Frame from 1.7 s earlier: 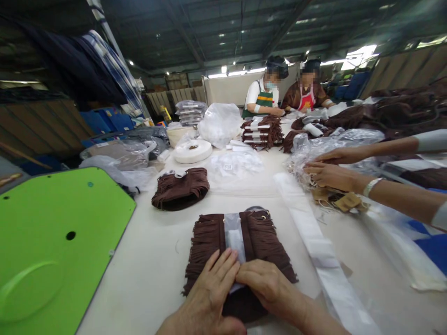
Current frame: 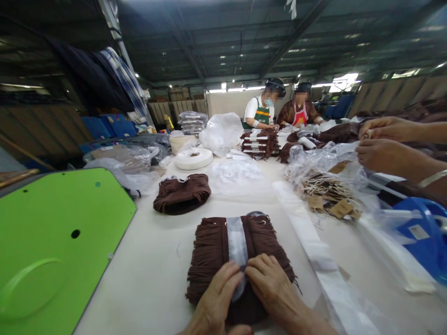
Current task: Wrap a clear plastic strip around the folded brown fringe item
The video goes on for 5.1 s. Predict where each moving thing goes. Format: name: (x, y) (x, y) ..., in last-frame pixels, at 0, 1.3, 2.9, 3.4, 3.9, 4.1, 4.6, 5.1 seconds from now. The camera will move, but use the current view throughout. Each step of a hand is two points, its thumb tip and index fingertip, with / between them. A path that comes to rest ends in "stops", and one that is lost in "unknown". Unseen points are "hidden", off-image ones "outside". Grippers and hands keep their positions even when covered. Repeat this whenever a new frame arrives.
clear plastic strip: (237, 248) (240, 249) (239, 207) (229, 191) (240, 246) (240, 253) (238, 255) (238, 248)
left hand: (241, 318)/(239, 276) (238, 243)/(237, 255) unknown
right hand: (249, 273)/(246, 279) (262, 265)/(244, 257) (226, 187)/(229, 192) (229, 171)/(230, 174) unknown

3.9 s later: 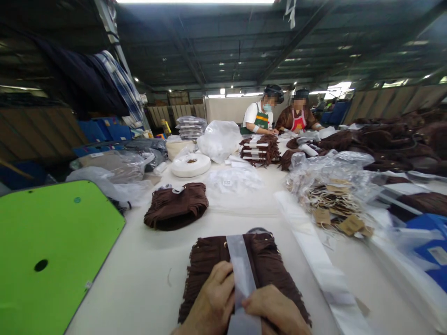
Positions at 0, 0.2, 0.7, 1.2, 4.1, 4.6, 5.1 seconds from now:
folded brown fringed bag: (241, 284) (241, 297) (241, 297) (241, 297) (241, 297) (241, 297) (241, 303)
clear plastic strip: (242, 274) (242, 288) (240, 289) (239, 278) (253, 291) (245, 288) (246, 299)
left hand: (232, 289)/(244, 278) (223, 291)/(235, 272) (225, 296)/(237, 291) (242, 321)/(250, 305) outside outside outside

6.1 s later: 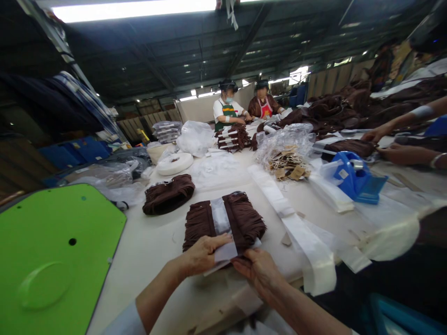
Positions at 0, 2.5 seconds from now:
left hand: (226, 257)/(236, 242) (231, 273)/(236, 258)
right hand: (239, 250)/(241, 249) (237, 263)/(228, 268)

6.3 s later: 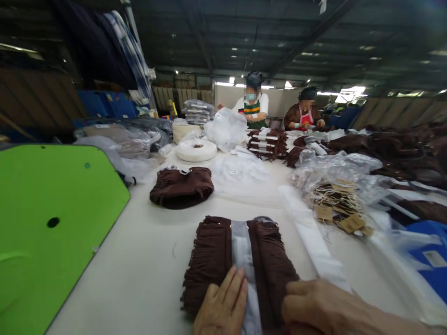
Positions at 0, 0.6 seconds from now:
right hand: (269, 326)/outside (247, 262)/(248, 264)

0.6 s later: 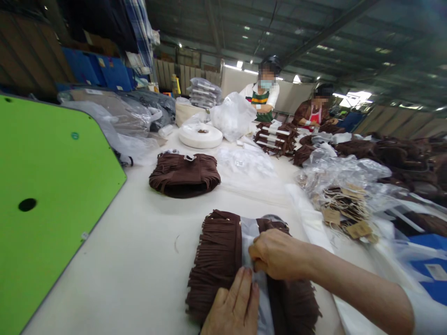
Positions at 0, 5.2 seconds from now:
folded brown fringed bag: (250, 277) (246, 214)
right hand: (259, 264)/(259, 266) (287, 183)/(284, 199)

